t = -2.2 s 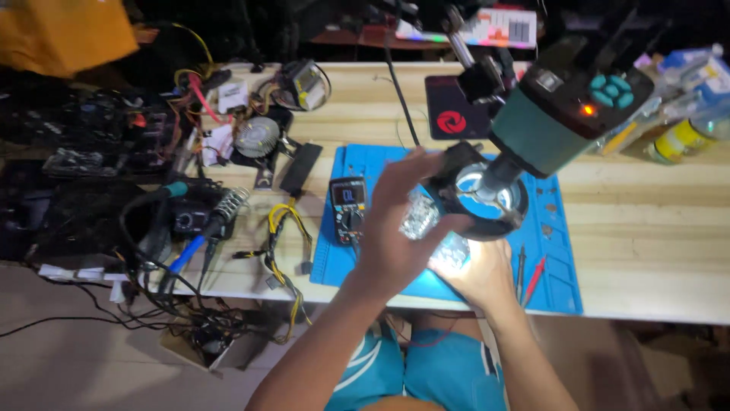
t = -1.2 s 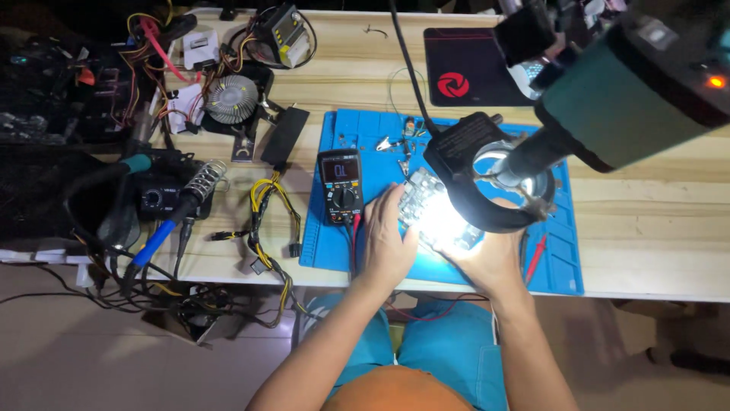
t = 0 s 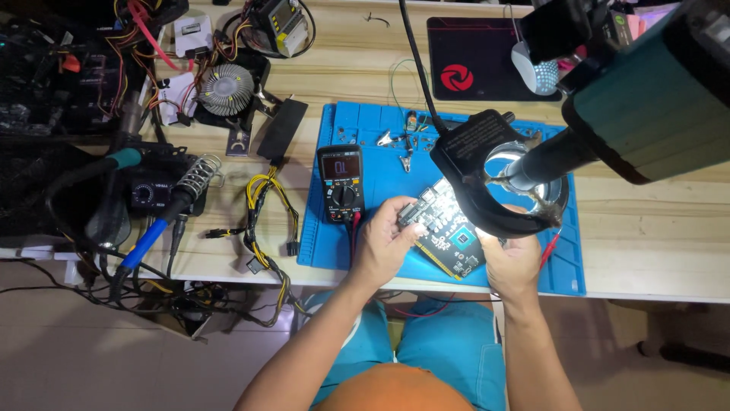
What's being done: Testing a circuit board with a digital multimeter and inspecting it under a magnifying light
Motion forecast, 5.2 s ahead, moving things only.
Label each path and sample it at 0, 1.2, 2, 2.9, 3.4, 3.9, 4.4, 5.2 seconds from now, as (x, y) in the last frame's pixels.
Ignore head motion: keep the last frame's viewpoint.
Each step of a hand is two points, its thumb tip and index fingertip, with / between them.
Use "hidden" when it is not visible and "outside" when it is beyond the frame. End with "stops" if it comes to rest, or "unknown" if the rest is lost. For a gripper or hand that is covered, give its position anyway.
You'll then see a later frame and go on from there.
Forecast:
graphics card circuit board: (447, 228) (431, 210) (431, 211) (450, 231) (436, 241) (416, 246) (424, 251) (424, 252)
left hand: (418, 227)/(414, 202) (415, 221)/(421, 210) (424, 230)/(437, 230) (432, 254)/(417, 200) (409, 253)/(408, 223) (399, 273)/(387, 251) (415, 286)/(413, 278) (418, 285)/(417, 302)
right hand: (474, 222)/(486, 207) (518, 241)/(535, 235) (519, 240)/(533, 232) (489, 259)/(509, 237) (480, 264)/(494, 240) (461, 241)/(469, 233) (467, 243)/(474, 218) (466, 246)/(464, 237)

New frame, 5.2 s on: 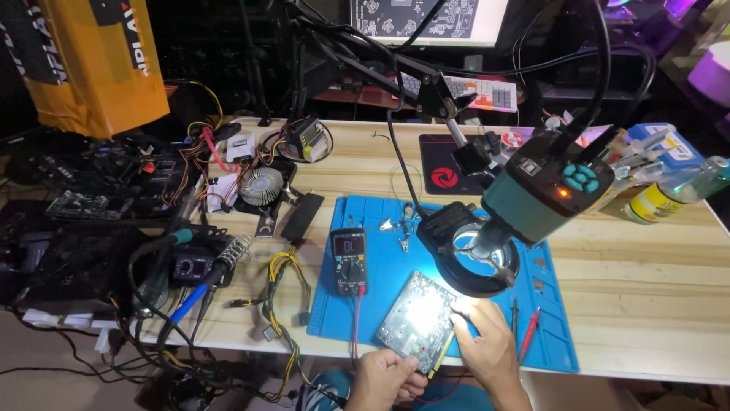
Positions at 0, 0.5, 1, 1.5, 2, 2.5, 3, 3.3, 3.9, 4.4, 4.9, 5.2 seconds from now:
graphics card circuit board: (420, 322) (421, 328) (420, 327) (432, 328) (432, 327) (434, 328) (431, 327) (431, 329) (429, 327) (428, 338) stops
red multimeter probe: (530, 332) (530, 332) (530, 332) (530, 332) (515, 315) (497, 327) (495, 327) (503, 324) (473, 359) (475, 364) (465, 310) (463, 313)
black multimeter probe: (514, 322) (514, 322) (514, 322) (514, 322) (500, 320) (491, 317) (488, 318) (493, 315) (451, 358) (409, 334) (410, 304) (407, 305)
left hand: (416, 357)/(416, 375) (421, 367)/(420, 388) (414, 377)/(409, 390) (442, 398)/(421, 319) (445, 395)/(425, 325) (442, 394)/(425, 326) (445, 394)/(427, 325) (449, 395)/(430, 328) (439, 374)/(445, 346) (421, 329)/(423, 319) (422, 302)/(419, 296) (419, 305)/(420, 297)
right hand: (456, 315)/(454, 307) (457, 318)/(454, 311) (456, 315)/(454, 310) (498, 336)/(528, 309) (503, 329)/(506, 310) (487, 314)/(484, 307) (489, 320)/(484, 305) (494, 319)/(490, 304) (460, 361)/(456, 346) (466, 371)/(468, 350) (455, 302)/(453, 292) (454, 312)/(451, 293)

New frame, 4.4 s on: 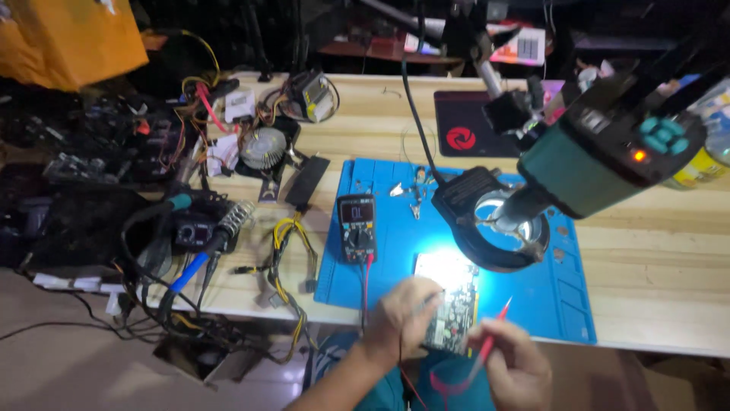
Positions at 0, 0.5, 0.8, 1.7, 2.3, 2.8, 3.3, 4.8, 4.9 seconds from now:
red multimeter probe: (492, 337) (482, 280) (480, 283) (472, 287) (471, 287) (468, 288) (469, 291) (459, 287) (466, 285)
black multimeter probe: (423, 305) (424, 273) (421, 274) (413, 275) stops
left hand: (436, 300)/(437, 290) (436, 272)/(434, 265) (432, 275)/(434, 266) (426, 276)/(428, 267) stops
right hand: (481, 342)/(484, 322) (471, 272)/(470, 262) (469, 282)/(467, 263) (464, 287)/(463, 265) (466, 287)/(464, 269) (464, 287)/(458, 270) (463, 287)/(457, 270) (459, 284)/(454, 271) (467, 288)/(460, 270)

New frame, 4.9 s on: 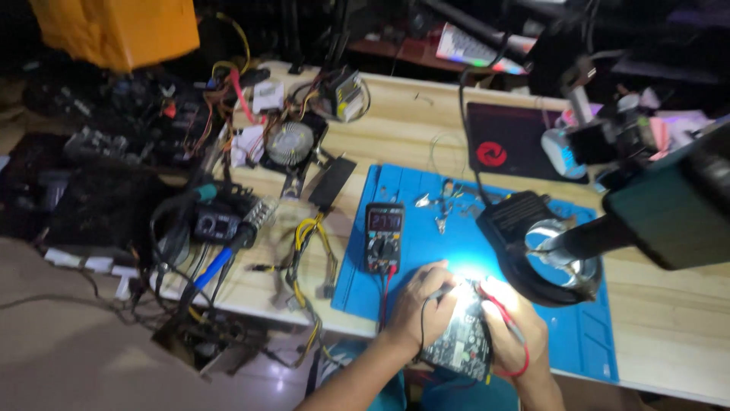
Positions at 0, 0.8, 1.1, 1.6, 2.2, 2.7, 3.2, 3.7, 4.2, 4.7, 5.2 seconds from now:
red multimeter probe: (501, 311) (497, 336) (503, 345) (489, 321) (495, 324) stops
right hand: (490, 310)/(484, 290) (463, 376)/(481, 328) (486, 344)/(483, 315) (479, 315)/(472, 293) (480, 312)/(479, 299) (481, 312)/(479, 297) (481, 314)/(481, 299) (479, 311)/(477, 300) stops

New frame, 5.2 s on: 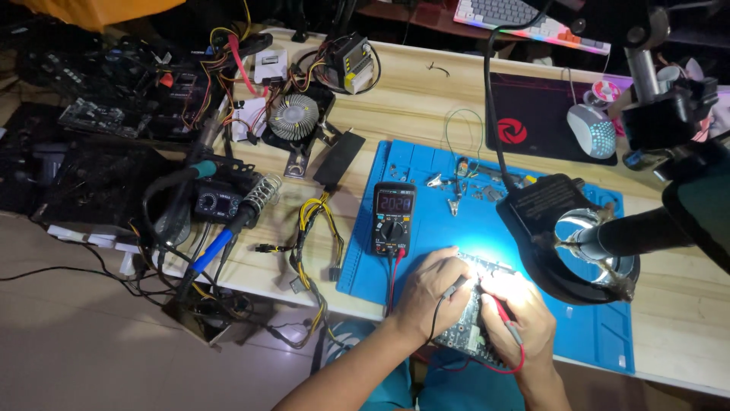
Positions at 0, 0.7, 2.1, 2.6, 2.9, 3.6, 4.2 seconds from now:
graphics card circuit board: (473, 311) (473, 311) (480, 305) (492, 305) stops
red multimeter probe: (504, 316) (503, 315) (510, 327) (529, 332) (529, 332) (530, 333) (521, 325)
right hand: (487, 297)/(485, 288) (488, 295)/(486, 286) (480, 357)/(489, 321) (497, 354)/(504, 321) (492, 351)/(507, 319) (492, 352)/(505, 322) (503, 312)/(495, 298)

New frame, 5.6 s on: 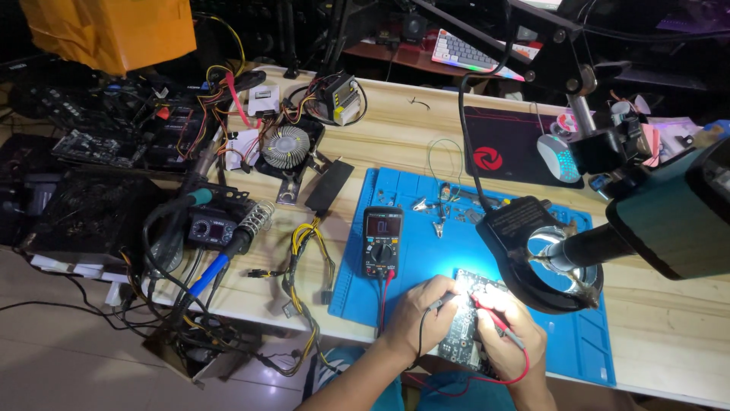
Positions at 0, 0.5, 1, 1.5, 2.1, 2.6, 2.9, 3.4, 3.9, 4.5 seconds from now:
left hand: (449, 302)/(453, 294) (451, 302)/(454, 296) (447, 303)/(448, 298) (445, 306)/(448, 296) (446, 305)/(448, 297) (444, 305)/(448, 297) (445, 307)/(449, 297) (445, 303)/(449, 297) (452, 303)/(450, 298) (448, 287)/(449, 280)
right hand: (485, 313)/(483, 297) (486, 313)/(483, 296) (485, 311)/(484, 291) (490, 306)/(483, 286) (491, 303)/(479, 293) (497, 306)/(480, 293) (493, 304)/(479, 294) (487, 302)/(481, 298) (483, 303)/(484, 289) (469, 309)/(468, 288)

